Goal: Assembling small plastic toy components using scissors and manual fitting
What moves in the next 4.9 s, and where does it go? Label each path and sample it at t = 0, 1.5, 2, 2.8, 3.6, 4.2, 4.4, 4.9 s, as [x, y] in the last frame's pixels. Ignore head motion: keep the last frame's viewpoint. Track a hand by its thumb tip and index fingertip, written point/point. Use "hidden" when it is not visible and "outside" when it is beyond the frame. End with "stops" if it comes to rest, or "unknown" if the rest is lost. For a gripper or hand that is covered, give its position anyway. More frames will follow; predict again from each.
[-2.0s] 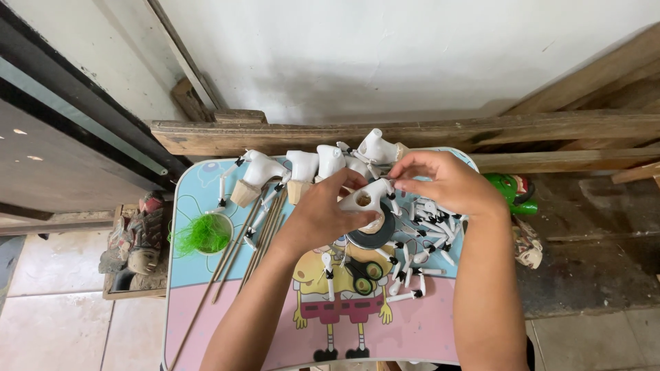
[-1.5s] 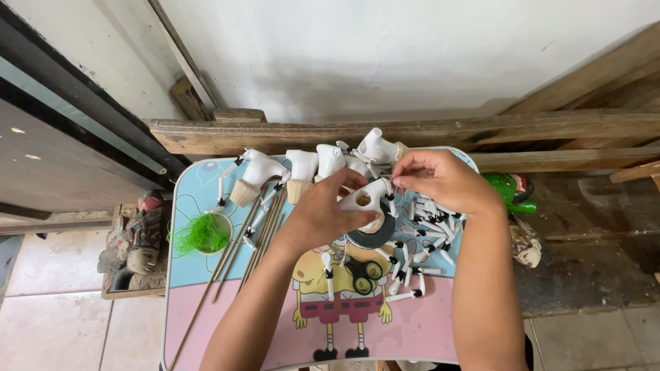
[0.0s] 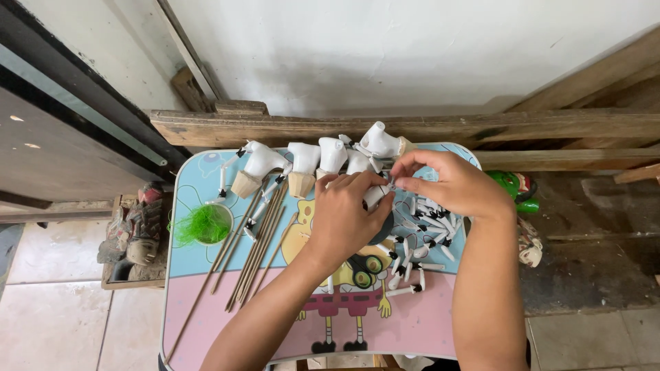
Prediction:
white toy torso: [374, 196] [374, 197] [373, 196] [374, 198] [375, 212] hidden hidden hidden
left hand: [391, 195]/[383, 187] [387, 200]/[383, 190] [387, 199]/[383, 188] [387, 201]/[383, 189] [393, 207]/[387, 183] [375, 196]/[382, 185] stops
right hand: [398, 180]/[393, 176] [405, 181]/[396, 185] [410, 177]/[404, 179] [403, 185]/[403, 197] [396, 186]/[389, 198] [414, 169]/[411, 176] [413, 166]/[411, 170] [403, 172]/[403, 174]

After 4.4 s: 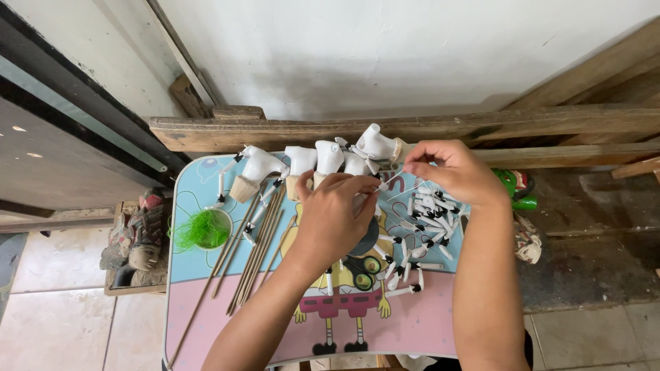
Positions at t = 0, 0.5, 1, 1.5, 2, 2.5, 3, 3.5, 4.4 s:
black-handled scissors: [360, 268] [360, 268] [360, 268] [360, 268] [360, 279] [386, 272] [408, 219] [418, 200] [416, 196]
white toy limb with black joint: [329, 279] [329, 279] [329, 279] [329, 279] [330, 291] [330, 320] [329, 326] stops
white string: [392, 179] [387, 185] [385, 186] [376, 195] [376, 196] [333, 279] [333, 282] [331, 283] [385, 196]
right hand: [407, 165]/[405, 170] [398, 171]/[397, 173] [394, 173]/[393, 169] [402, 236]/[402, 233] [368, 287]/[375, 274] [406, 277]/[402, 267] [411, 230]/[405, 218] [410, 224]/[407, 171] [394, 215]/[384, 187]

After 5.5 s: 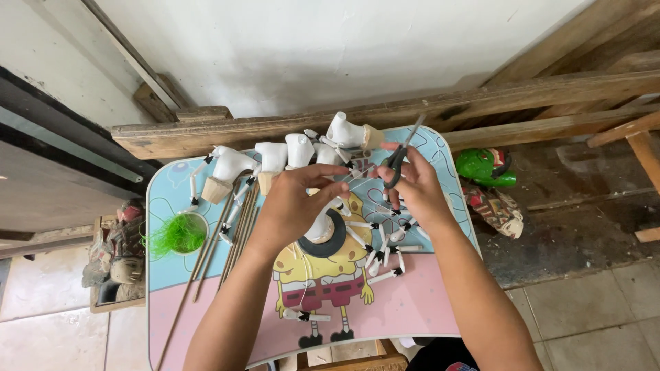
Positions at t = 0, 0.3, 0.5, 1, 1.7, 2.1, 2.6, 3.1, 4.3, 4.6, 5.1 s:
black-handled scissors: [398, 158] [398, 159] [408, 156] [393, 175] [406, 167] [416, 162] [410, 166] [414, 159] [397, 202] [390, 208] [379, 199]
white string: [359, 177] [347, 190] [350, 195] [355, 195] [362, 185] [364, 184] [377, 200] [374, 179] [362, 175] stops
left hand: [344, 187]/[347, 172] [339, 200]/[351, 172] [337, 202]/[351, 175] [344, 199]/[349, 180] [347, 198]/[350, 188] [346, 193]/[347, 189] [384, 208]/[364, 171] [361, 184]/[364, 180] [355, 183]/[354, 180] stops
right hand: [381, 172]/[384, 148] [402, 162]/[382, 163] [412, 154]/[392, 146] [362, 202]/[375, 170] [377, 185]/[391, 166] [386, 176]/[401, 160] [378, 182]/[392, 164] [384, 172]/[399, 158] [403, 224]/[389, 229] [394, 228]/[388, 239] [388, 211]/[364, 225]

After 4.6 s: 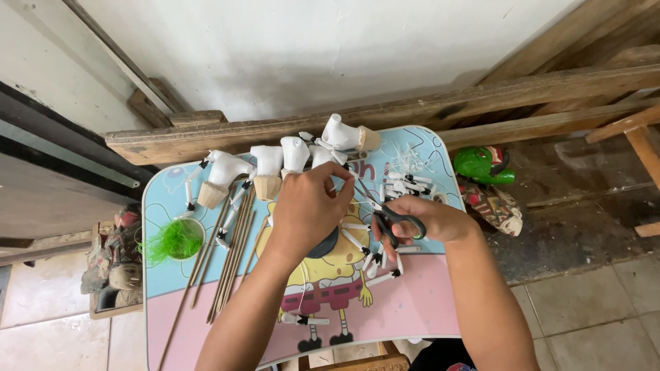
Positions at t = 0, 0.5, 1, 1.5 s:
black-handled scissors: [386, 212] [374, 203] [370, 200] [371, 198]
right hand: [390, 233]/[384, 242] [384, 215]/[361, 229] [389, 211]/[351, 226] [395, 204]/[355, 225]

